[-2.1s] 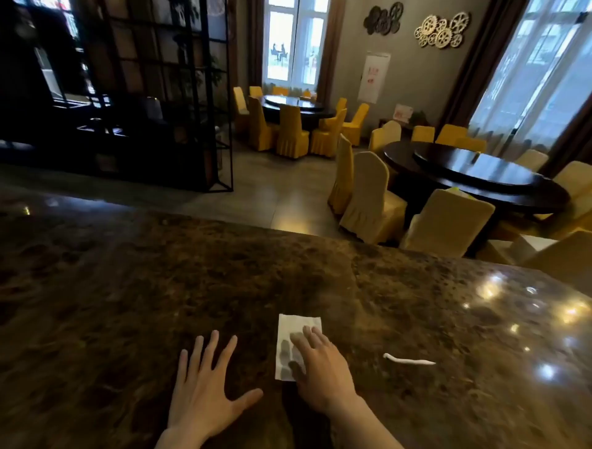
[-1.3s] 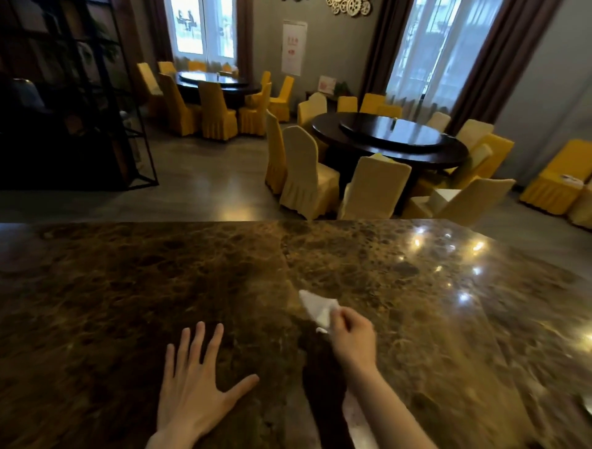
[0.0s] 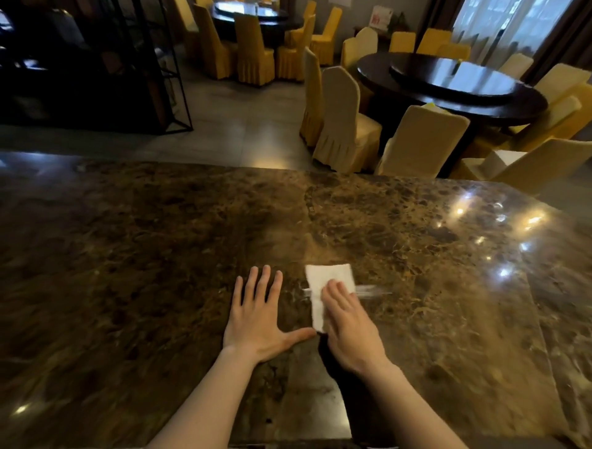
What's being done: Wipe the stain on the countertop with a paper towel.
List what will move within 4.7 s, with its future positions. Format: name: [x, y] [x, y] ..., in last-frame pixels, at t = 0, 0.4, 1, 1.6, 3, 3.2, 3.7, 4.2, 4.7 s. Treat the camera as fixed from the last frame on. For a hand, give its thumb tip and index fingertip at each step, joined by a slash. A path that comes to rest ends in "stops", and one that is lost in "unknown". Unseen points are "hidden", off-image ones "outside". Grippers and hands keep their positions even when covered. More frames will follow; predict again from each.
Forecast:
white paper towel: [328, 289] [383, 283] [356, 286] [378, 284] [358, 283] [414, 278] [374, 288] [357, 289] [361, 282]
right hand: [327, 310]/[324, 283] [380, 304]/[380, 279] [349, 314]/[344, 301] [376, 299]/[369, 291] [358, 298]/[351, 295] [420, 288]/[418, 271] [380, 300]/[372, 299] [359, 304]/[353, 307] [364, 295]/[358, 297]

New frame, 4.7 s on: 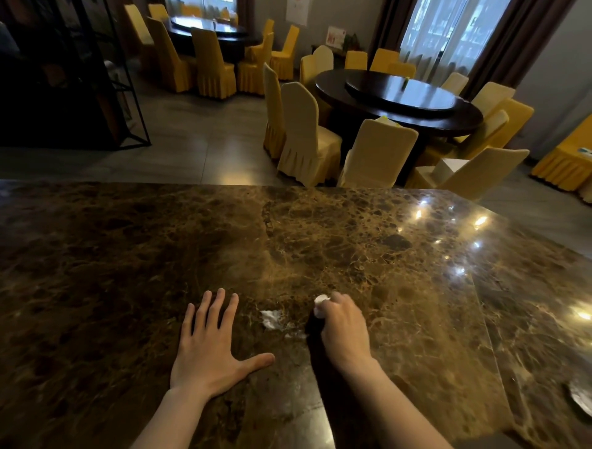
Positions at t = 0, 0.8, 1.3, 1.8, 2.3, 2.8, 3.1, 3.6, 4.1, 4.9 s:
white paper towel: [321, 303] [343, 304] [313, 320] [321, 319] [298, 322] [256, 318] [325, 304] [269, 315] [270, 307] [326, 298]
right hand: [325, 316]/[319, 318] [347, 308]/[347, 317] [320, 327]/[314, 332] [331, 326]/[329, 332] [301, 330]/[298, 334] [260, 323]/[255, 329] [327, 303]/[325, 310] [272, 327]/[269, 328] [273, 311]/[267, 308] [332, 304]/[323, 306]

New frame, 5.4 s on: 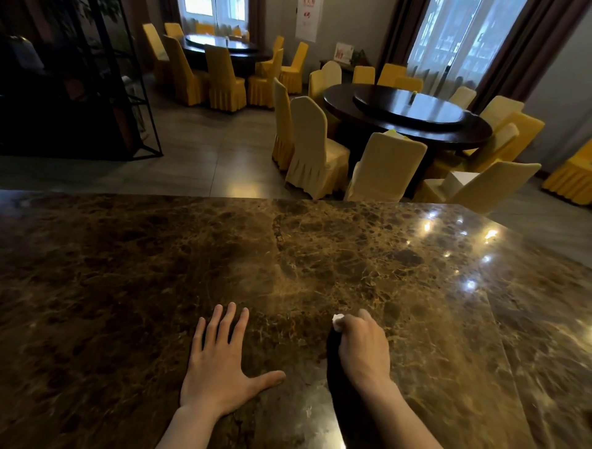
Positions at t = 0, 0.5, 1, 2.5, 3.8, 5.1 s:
white paper towel: [338, 320] [349, 313] [350, 318] [311, 330] [284, 344] [342, 313]
right hand: [343, 325]/[334, 328] [356, 318]/[352, 321] [355, 319]/[352, 323] [315, 338]/[307, 335] [282, 357]/[277, 352] [352, 323]/[341, 317]

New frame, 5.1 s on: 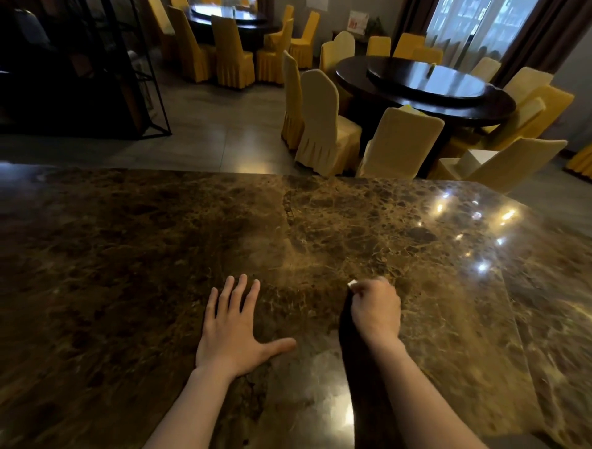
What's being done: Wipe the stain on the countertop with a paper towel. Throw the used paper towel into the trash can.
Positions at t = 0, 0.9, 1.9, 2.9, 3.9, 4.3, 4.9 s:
white paper towel: [353, 284] [284, 301] [316, 277] [388, 286] [320, 334] [337, 377] outside
left hand: [294, 337]/[254, 275] [291, 337]/[253, 274] [294, 334]/[254, 272] [294, 337]/[254, 273] [293, 340]/[254, 278] [281, 374]/[242, 306] [270, 402]/[230, 326]
right hand: [363, 294]/[352, 288] [296, 308]/[285, 301] [325, 286]/[318, 284] [398, 295]/[388, 286] [325, 338]/[317, 322] [340, 376]/[337, 373] outside

